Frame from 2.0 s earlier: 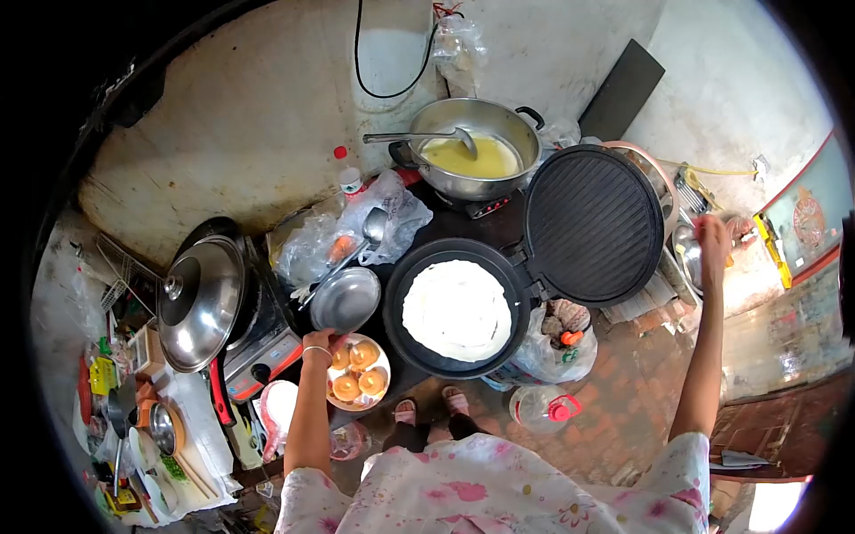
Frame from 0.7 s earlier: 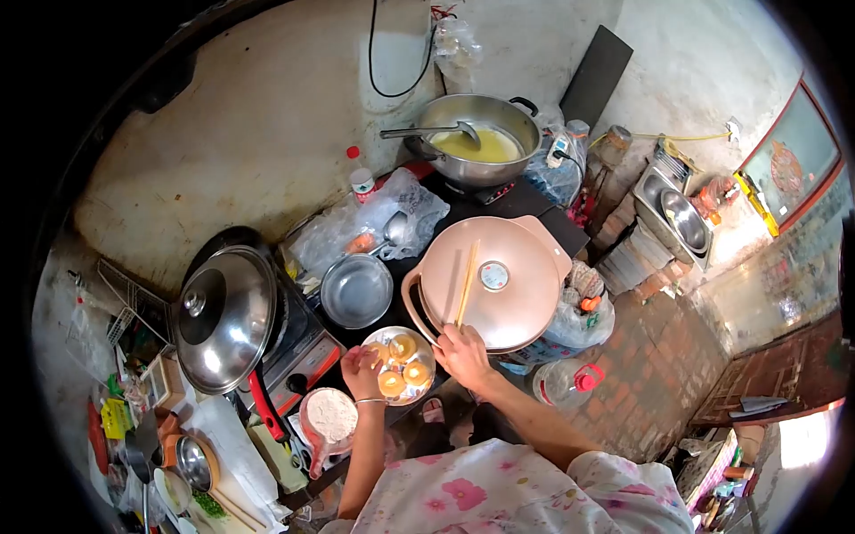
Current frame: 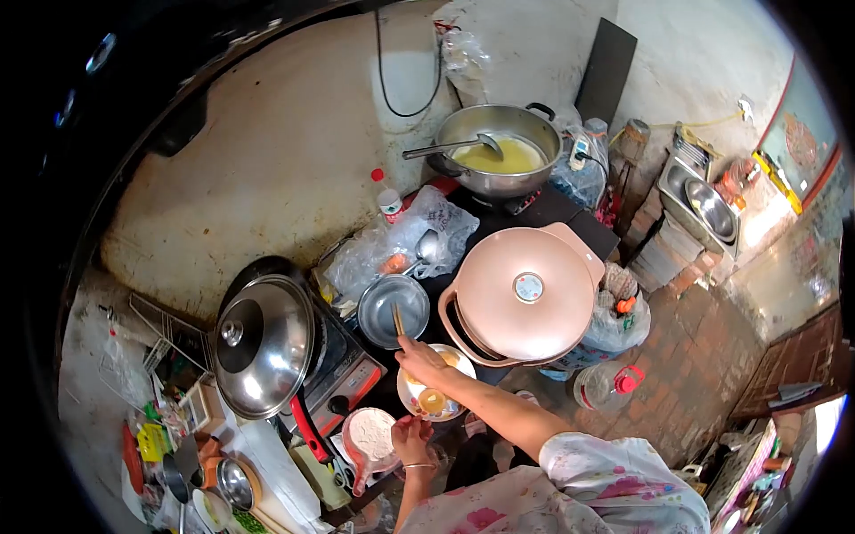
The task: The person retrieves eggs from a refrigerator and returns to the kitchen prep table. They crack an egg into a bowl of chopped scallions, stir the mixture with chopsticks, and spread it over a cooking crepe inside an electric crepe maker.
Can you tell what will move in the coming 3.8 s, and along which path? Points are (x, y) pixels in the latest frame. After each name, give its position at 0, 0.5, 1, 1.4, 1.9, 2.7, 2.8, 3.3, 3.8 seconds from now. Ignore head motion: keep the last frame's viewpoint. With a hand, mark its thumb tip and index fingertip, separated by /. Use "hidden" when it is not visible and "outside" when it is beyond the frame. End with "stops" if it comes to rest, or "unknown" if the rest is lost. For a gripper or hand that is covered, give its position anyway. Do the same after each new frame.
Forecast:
clear plastic curtain panel: hidden (826, 282) (826, 282) (826, 282) (826, 282) (827, 214) (824, 201) (814, 199) hidden
clear plastic curtain panel: hidden (844, 299) (844, 299) (844, 299) (844, 299) (842, 275) (843, 280) (832, 307) (816, 298)
left hand: (414, 419)/(409, 418) (546, 435)/(541, 437) (672, 402)/(665, 413) (667, 358)/(664, 359) (796, 313)/(794, 312) (829, 242)/(830, 239) (825, 227)/(825, 224) (815, 190)/(813, 186) (816, 197)/(815, 196)
right hand: (400, 364)/(404, 358) (584, 451)/(579, 440) (708, 492)/(704, 492) (751, 448)/(747, 450) (750, 429)/(748, 434) (819, 266)/(820, 261) (818, 268)/(820, 264) (825, 291)/(827, 293) (815, 292)/(815, 296)

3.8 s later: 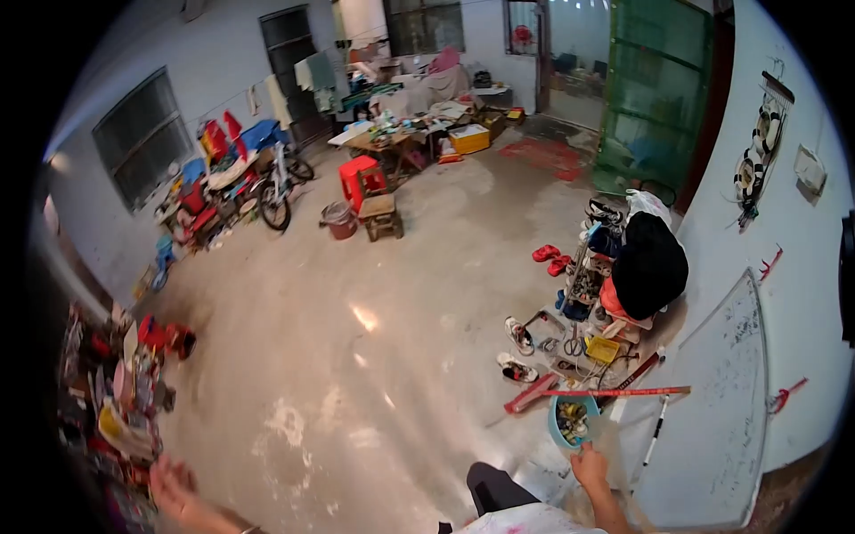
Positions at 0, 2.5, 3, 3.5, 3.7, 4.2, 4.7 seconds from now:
yellowish plastic curtain panel: hidden (594, 79) (594, 79) (594, 79) (594, 79) (605, 78) (616, 74)

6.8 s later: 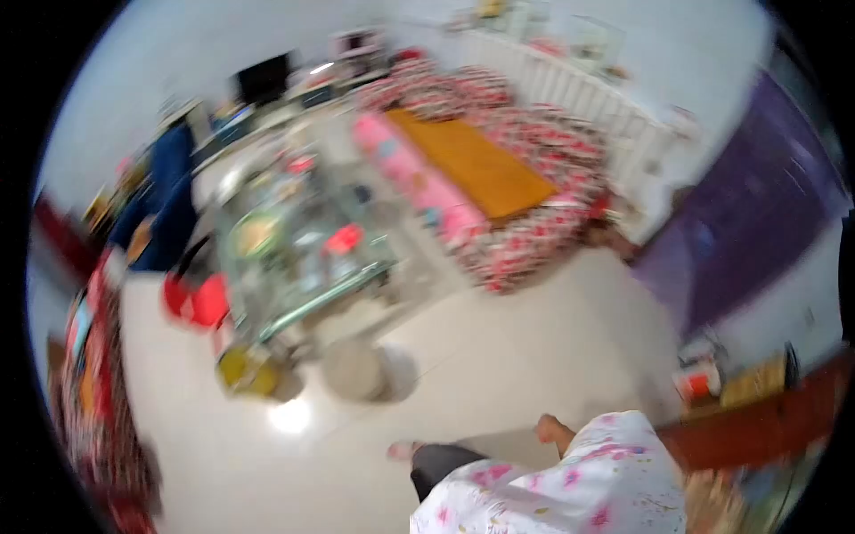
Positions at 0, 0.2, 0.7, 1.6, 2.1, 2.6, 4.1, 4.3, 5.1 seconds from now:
red refrigerator door: (56, 230) (56, 230) (56, 230) (56, 230) (56, 230) (56, 230) hidden hidden (68, 187)
left hand: outside/(339, 533) outside (220, 529)/(221, 528) (126, 429)/(127, 428) (89, 309)/(91, 311) (91, 328)/(92, 327) unknown
right hand: (540, 436)/(544, 436) (376, 372)/(383, 377) (328, 439)/(333, 437) (129, 301)/(132, 304) (140, 288)/(143, 288) (113, 233)/(114, 235) unknown

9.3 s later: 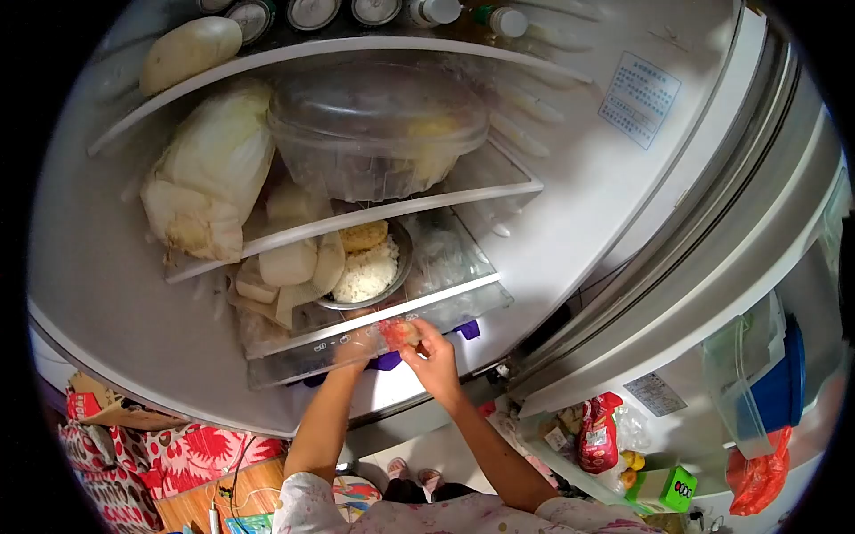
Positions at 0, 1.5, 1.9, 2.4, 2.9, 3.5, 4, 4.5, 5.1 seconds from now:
red refrigerator door: (715, 374) (715, 374) (715, 374) (715, 374) (715, 374) (715, 374) (715, 374) (703, 249) (723, 276)
light brown egg: hidden hidden hidden (409, 351) (419, 357) (446, 452) outside outside outside
pale cream egg: hidden hidden hidden hidden (369, 396) (366, 395) (416, 513) outside outside
left hand: (378, 326)/(367, 310) (411, 327)/(406, 319) (414, 334)/(406, 328) (415, 336)/(402, 327) (372, 393)/(365, 370) (353, 388)/(364, 386) (392, 512)/(422, 510) outside outside
right hand: (401, 348)/(409, 320) (402, 348)/(409, 321) (409, 344)/(410, 321) (417, 345)/(408, 322) (427, 351)/(416, 334) (450, 457)/(442, 441) outside (683, 478)/(682, 469) (655, 504)/(637, 504)

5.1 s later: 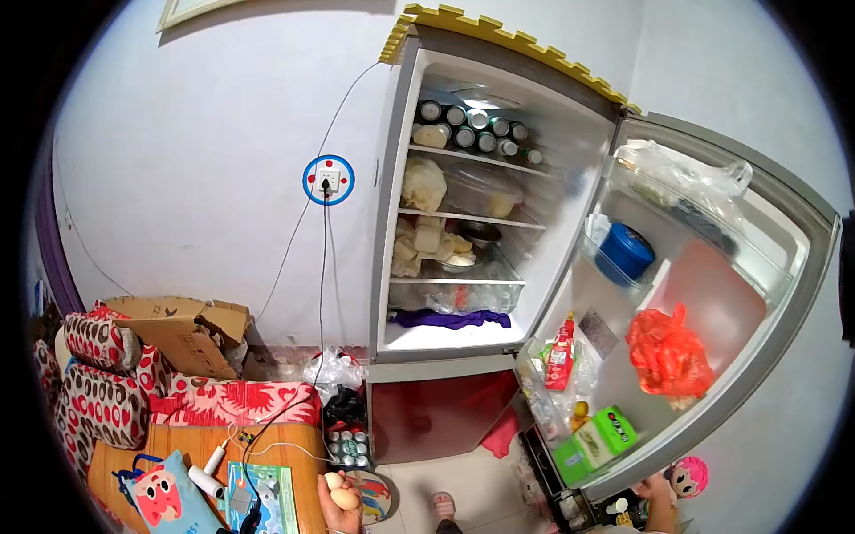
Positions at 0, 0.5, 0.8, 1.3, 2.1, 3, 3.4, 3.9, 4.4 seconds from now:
red refrigerator door: (675, 294) (655, 296) (655, 304) (666, 284) stops
light brown egg: (345, 498) (339, 505) (340, 500) (360, 471) (460, 218) (465, 232) (467, 247) (460, 268) (380, 360)
pale cream egg: (334, 482) (327, 489) (332, 483) (358, 453) (468, 204) (475, 217) (475, 227) (468, 245) (379, 332)
clear lidded plastic container: (482, 191) (482, 191) (482, 191) (482, 191) (478, 195) (498, 196) (501, 202) (498, 213) (507, 215)
left hand: (318, 477)/(337, 477) (315, 483)/(332, 481) (321, 477)/(336, 477) (348, 447)/(359, 448) (468, 194)/(467, 200) (482, 209)/(472, 197) (482, 225)/(469, 204) (475, 246)/(456, 213) (386, 330)/(363, 297)
right hand: (647, 458)/(631, 462) (533, 493)/(521, 505) (554, 494)/(540, 506) (503, 460)/(489, 471) (521, 183)/(514, 191) (534, 199)/(527, 204) (538, 206)/(531, 211) (534, 226)/(520, 227) (544, 224)/(531, 226)

